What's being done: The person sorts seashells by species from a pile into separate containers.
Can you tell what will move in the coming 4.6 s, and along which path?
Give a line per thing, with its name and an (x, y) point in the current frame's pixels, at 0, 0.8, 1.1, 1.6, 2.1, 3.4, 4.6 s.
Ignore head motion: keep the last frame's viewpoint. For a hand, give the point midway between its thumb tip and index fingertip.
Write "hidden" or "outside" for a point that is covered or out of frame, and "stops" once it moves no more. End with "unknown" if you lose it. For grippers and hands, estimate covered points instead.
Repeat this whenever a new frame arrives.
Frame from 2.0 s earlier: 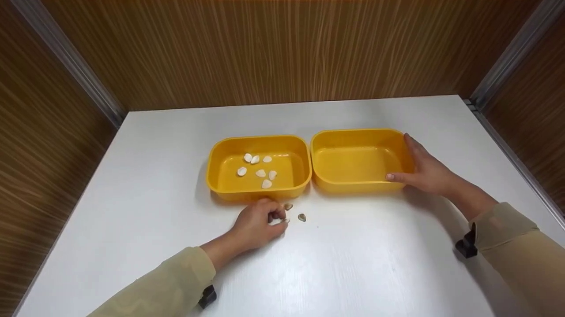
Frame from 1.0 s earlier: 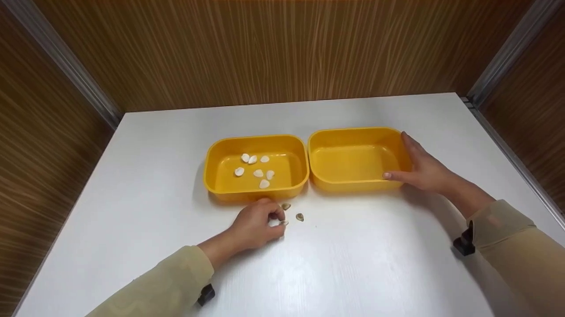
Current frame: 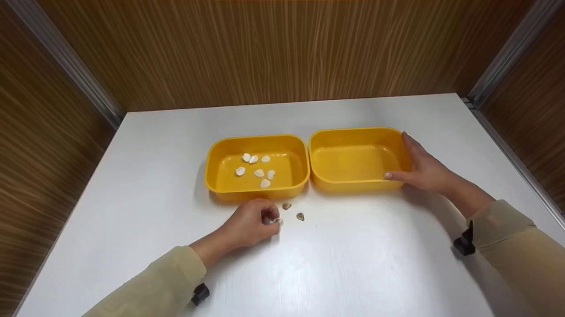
small pale seashell: (279, 221) (300, 199) (315, 168) (333, 150) (330, 152) (318, 173) (318, 173)
left hand: (284, 221) (306, 199) (320, 171) (338, 151) (336, 151) (311, 188) (294, 214)

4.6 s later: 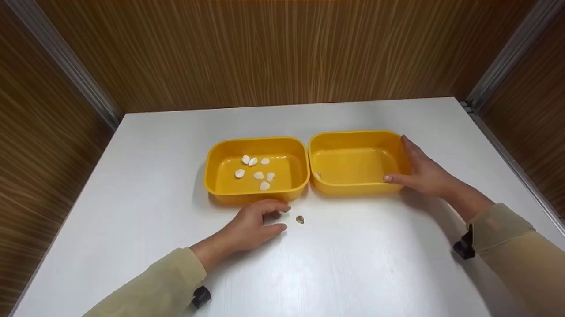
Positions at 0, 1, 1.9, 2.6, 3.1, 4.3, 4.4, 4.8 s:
small brown seashell: (287, 209) (283, 223) (283, 224) (283, 225) (283, 226) (281, 222) (281, 222) (286, 217)
left hand: (293, 216) (289, 224) (290, 225) (290, 227) (288, 228) (287, 223) (287, 222) (291, 217)

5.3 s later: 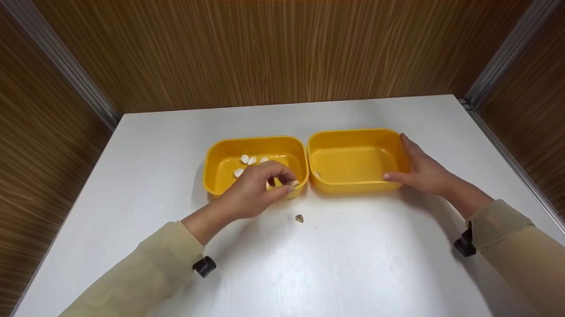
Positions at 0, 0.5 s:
small brown seashell: (294, 183) (308, 152)
left hand: (300, 184) (313, 153)

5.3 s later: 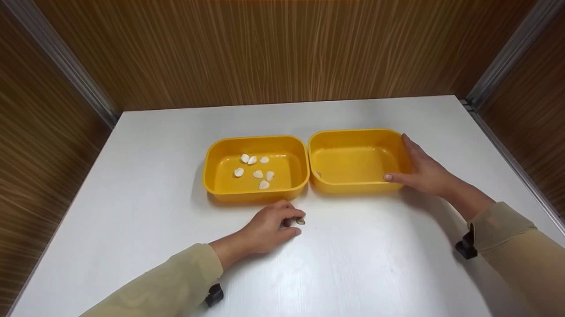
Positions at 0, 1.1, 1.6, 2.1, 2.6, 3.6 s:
small dark brown seashell: (301, 221) (301, 224) (300, 225) (300, 225) (300, 226) (308, 212)

